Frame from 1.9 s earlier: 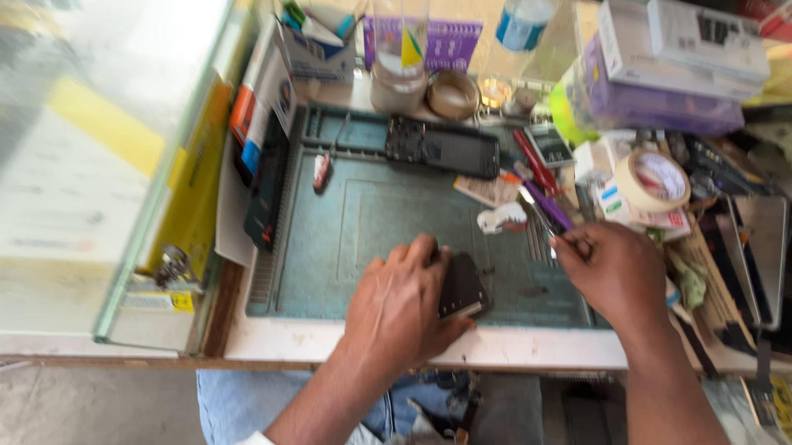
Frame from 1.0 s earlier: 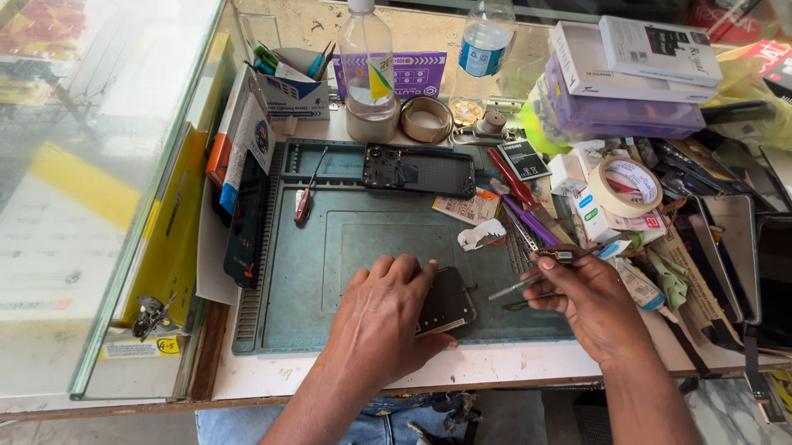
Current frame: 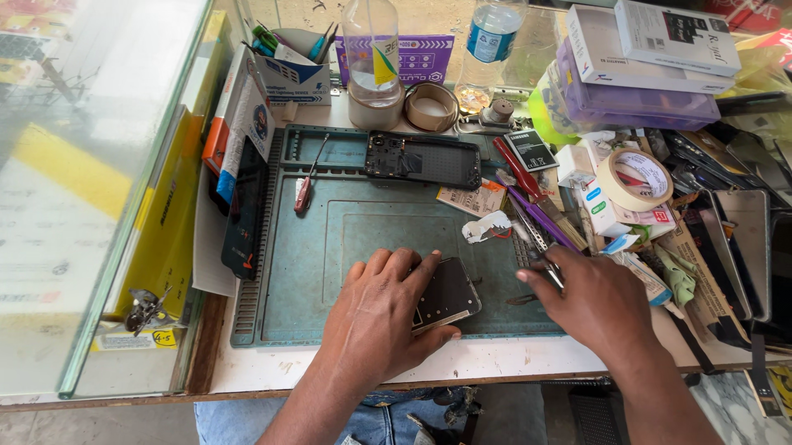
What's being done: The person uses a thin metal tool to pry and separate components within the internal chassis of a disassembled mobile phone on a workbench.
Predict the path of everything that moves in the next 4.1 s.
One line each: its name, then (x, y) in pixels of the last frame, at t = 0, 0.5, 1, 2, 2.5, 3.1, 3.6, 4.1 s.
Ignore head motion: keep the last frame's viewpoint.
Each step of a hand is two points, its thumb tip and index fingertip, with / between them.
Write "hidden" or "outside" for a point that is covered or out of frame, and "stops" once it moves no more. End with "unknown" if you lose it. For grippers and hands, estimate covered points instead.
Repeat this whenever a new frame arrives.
small green circuit board: (552, 273) (498, 262) stops
right hand: (522, 274)/(547, 269) (499, 289)/(532, 282) (510, 278)/(519, 275) (510, 267)/(523, 271) (511, 266)/(523, 272) (505, 260)/(521, 268) (503, 262)/(527, 270) (509, 255)/(524, 259)

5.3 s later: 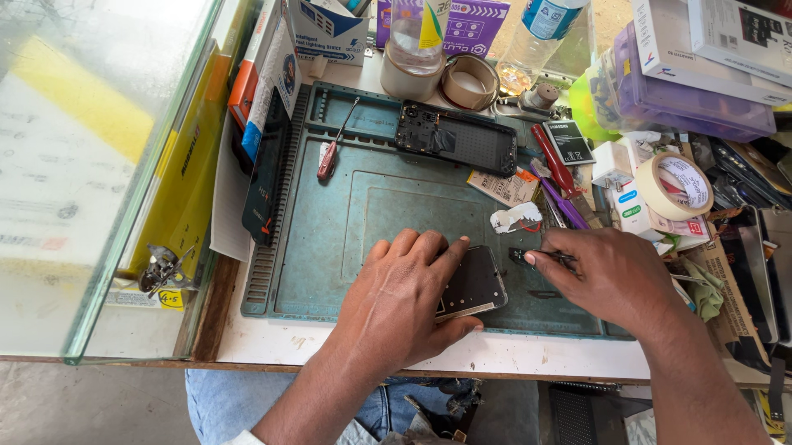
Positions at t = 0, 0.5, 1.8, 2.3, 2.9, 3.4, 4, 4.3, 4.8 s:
small green circuit board: (526, 257) (525, 258) (525, 257) (527, 256) (527, 257) (533, 230) (539, 245) (538, 265) (534, 263)
right hand: (529, 261)/(558, 259) (537, 265)/(552, 254) (532, 251)/(555, 258) (543, 253)/(560, 257) (541, 271)/(545, 254) (549, 241)/(551, 233) (558, 259)/(561, 251) (562, 283)/(562, 270) (555, 270)/(551, 256)

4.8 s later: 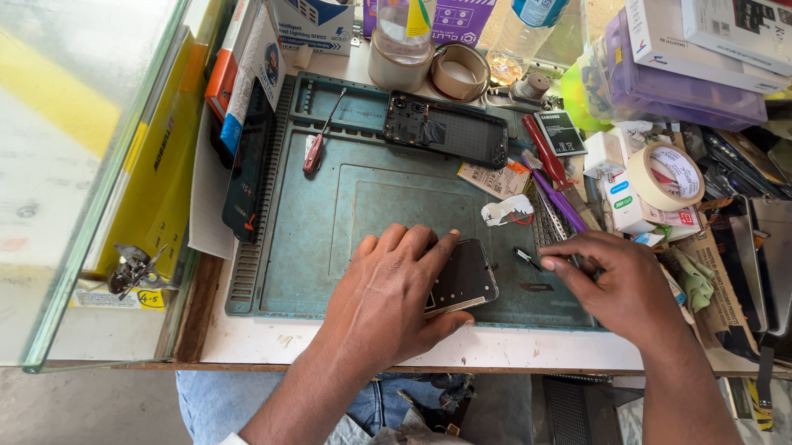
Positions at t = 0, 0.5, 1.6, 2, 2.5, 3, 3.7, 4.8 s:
right hand: (548, 265)/(544, 251) (529, 258)/(530, 256) (532, 245)/(531, 238) (546, 248)/(529, 233) (527, 258)/(530, 254) (533, 248)/(533, 242) (520, 277)/(537, 272) (529, 273)/(529, 253)

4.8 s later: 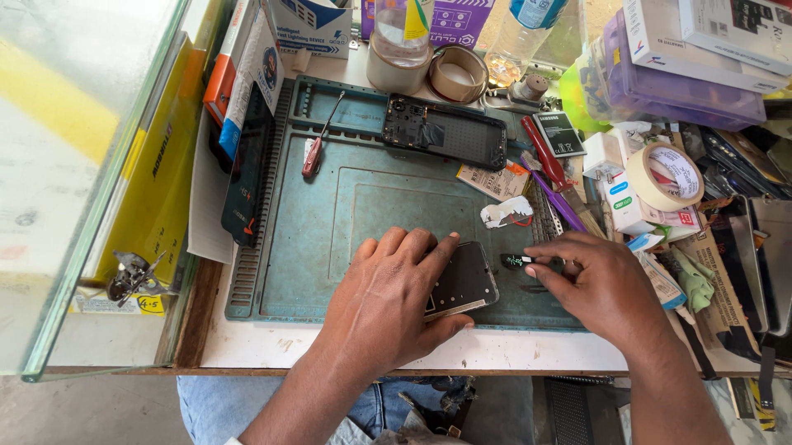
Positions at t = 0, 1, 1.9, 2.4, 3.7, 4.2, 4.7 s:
small green circuit board: (517, 261) (489, 147) (458, 132) stops
black phone back housing: (444, 132) (444, 132) (429, 125) stops
orange and white phone battery: (493, 180) (493, 180) (493, 180) (499, 176) (511, 142) (509, 150) (509, 150)
white paper scrap: (505, 213) (505, 213) (505, 213) (505, 213) (505, 213) (505, 213) (567, 178)
right hand: (530, 275)/(530, 254) (500, 155)/(508, 147) (476, 172)/(487, 116) (501, 204)/(506, 150) (502, 153)/(534, 142) (548, 221)/(542, 207) (581, 187)/(593, 177)

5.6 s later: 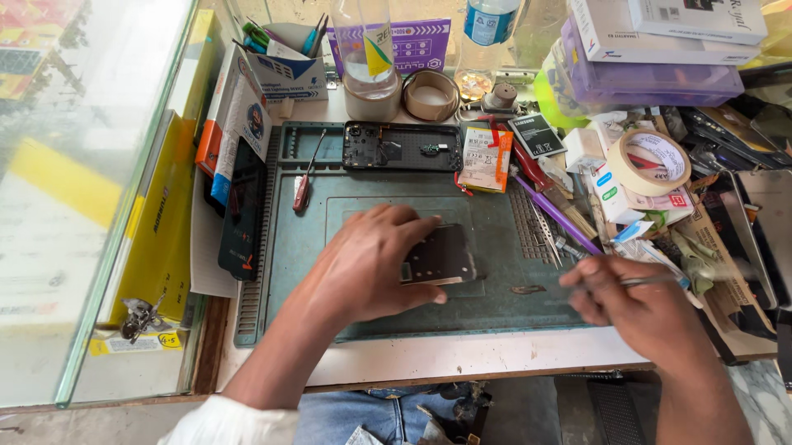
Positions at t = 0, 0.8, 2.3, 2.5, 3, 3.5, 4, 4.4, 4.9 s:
thin metal pry tool: (625, 282) (564, 271) (552, 289) (555, 292) (550, 294) (551, 281) (557, 261) (561, 255) (555, 267)
left hand: (439, 303)/(434, 219) (446, 254)/(425, 221) (445, 252)/(421, 225) stops
right hand: (584, 265)/(568, 276) (500, 260)/(498, 248) (487, 274)/(487, 269) (488, 272)/(489, 267) (483, 274)/(484, 262) (489, 269)/(486, 260) (493, 258)/(489, 257) (493, 258)/(493, 259) (485, 261)/(486, 256)

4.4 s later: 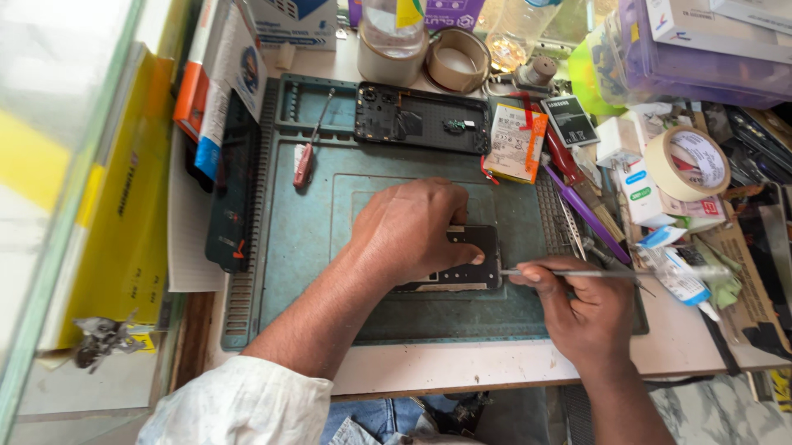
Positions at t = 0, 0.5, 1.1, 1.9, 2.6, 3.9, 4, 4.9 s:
thin metal pry tool: (611, 273) (606, 288) (609, 271) (606, 256) (596, 244) (601, 246) (601, 248) (594, 264)
right hand: (530, 267)/(527, 267) (522, 270)/(522, 265) (523, 267)/(521, 266) (526, 260)/(519, 262) (519, 252)/(516, 254) (525, 253)/(519, 255) (521, 253)/(519, 255) (510, 259)/(518, 260)

